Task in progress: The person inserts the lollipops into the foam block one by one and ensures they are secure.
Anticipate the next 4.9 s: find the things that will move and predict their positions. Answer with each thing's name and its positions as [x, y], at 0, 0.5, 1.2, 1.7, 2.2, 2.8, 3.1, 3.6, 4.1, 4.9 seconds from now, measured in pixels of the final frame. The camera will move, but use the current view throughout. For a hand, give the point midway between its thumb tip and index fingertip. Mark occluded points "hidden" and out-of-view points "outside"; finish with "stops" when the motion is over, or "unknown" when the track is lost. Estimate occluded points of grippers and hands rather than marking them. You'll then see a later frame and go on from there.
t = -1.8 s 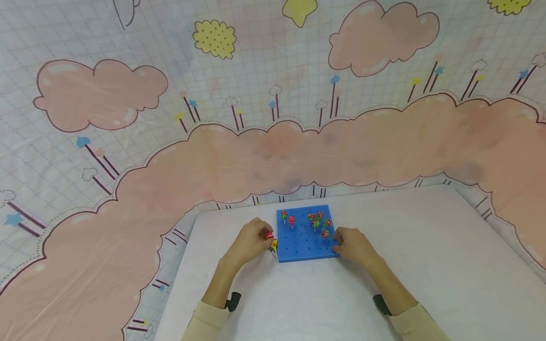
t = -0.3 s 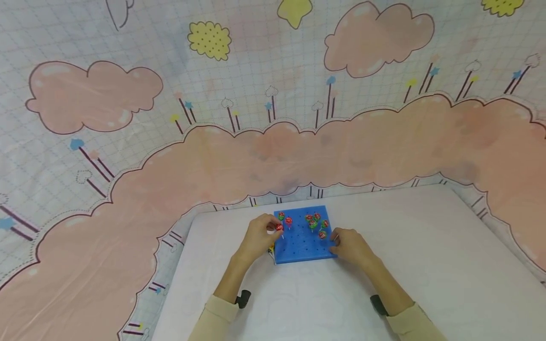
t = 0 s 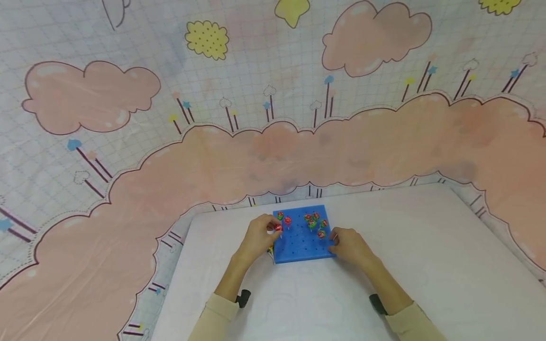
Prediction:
dark purple lollipop: hidden hidden hidden hidden [263, 245] [263, 245] [262, 243] [261, 242] [255, 237] [258, 225]
left hand: [276, 229] [275, 229] [276, 231] [273, 226] [263, 233] [260, 241] [259, 242] [258, 242] [253, 236] [255, 226]

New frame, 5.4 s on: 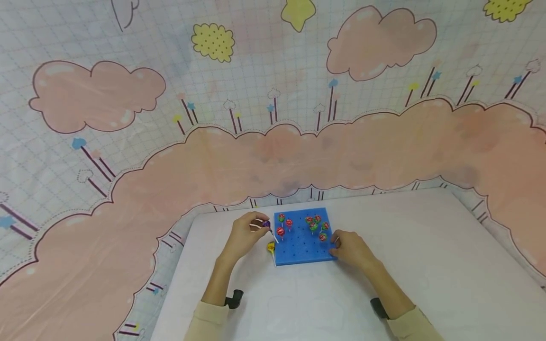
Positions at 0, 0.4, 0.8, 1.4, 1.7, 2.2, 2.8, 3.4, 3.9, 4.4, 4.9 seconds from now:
dark purple lollipop: [266, 224] [273, 222] [277, 222] [282, 221] [285, 223] [288, 225] [289, 226] stops
left hand: [263, 224] [270, 222] [276, 223] [280, 223] [283, 224] [285, 226] [287, 227] [287, 228] [288, 230] [288, 230] [275, 219]

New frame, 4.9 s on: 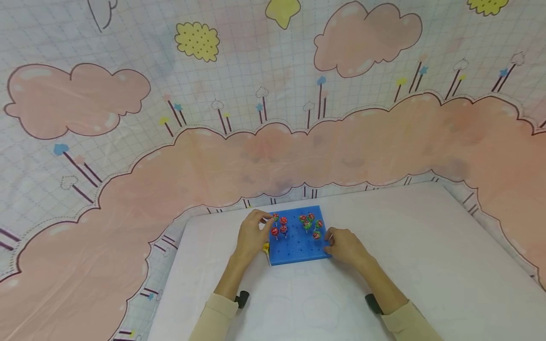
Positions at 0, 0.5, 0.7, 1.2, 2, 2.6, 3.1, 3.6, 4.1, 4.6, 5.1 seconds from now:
yellow and red lollipop: [266, 247] [266, 247] [266, 247] [266, 246] [264, 245] [258, 238] [260, 232] [262, 224] [272, 222] [276, 222] [281, 221]
left hand: [268, 219] [261, 231] [261, 237] [262, 245] [260, 244] [256, 238] [257, 231] [259, 225] [270, 224] [274, 223] [278, 222]

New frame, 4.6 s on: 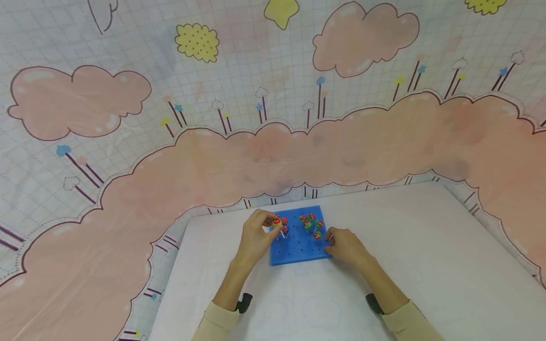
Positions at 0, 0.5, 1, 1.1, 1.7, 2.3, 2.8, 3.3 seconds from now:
yellow and red lollipop: [276, 222] [281, 221] [284, 220] [285, 220] [289, 222] stops
left hand: [275, 223] [278, 222] [282, 221] [283, 221] [287, 223] stops

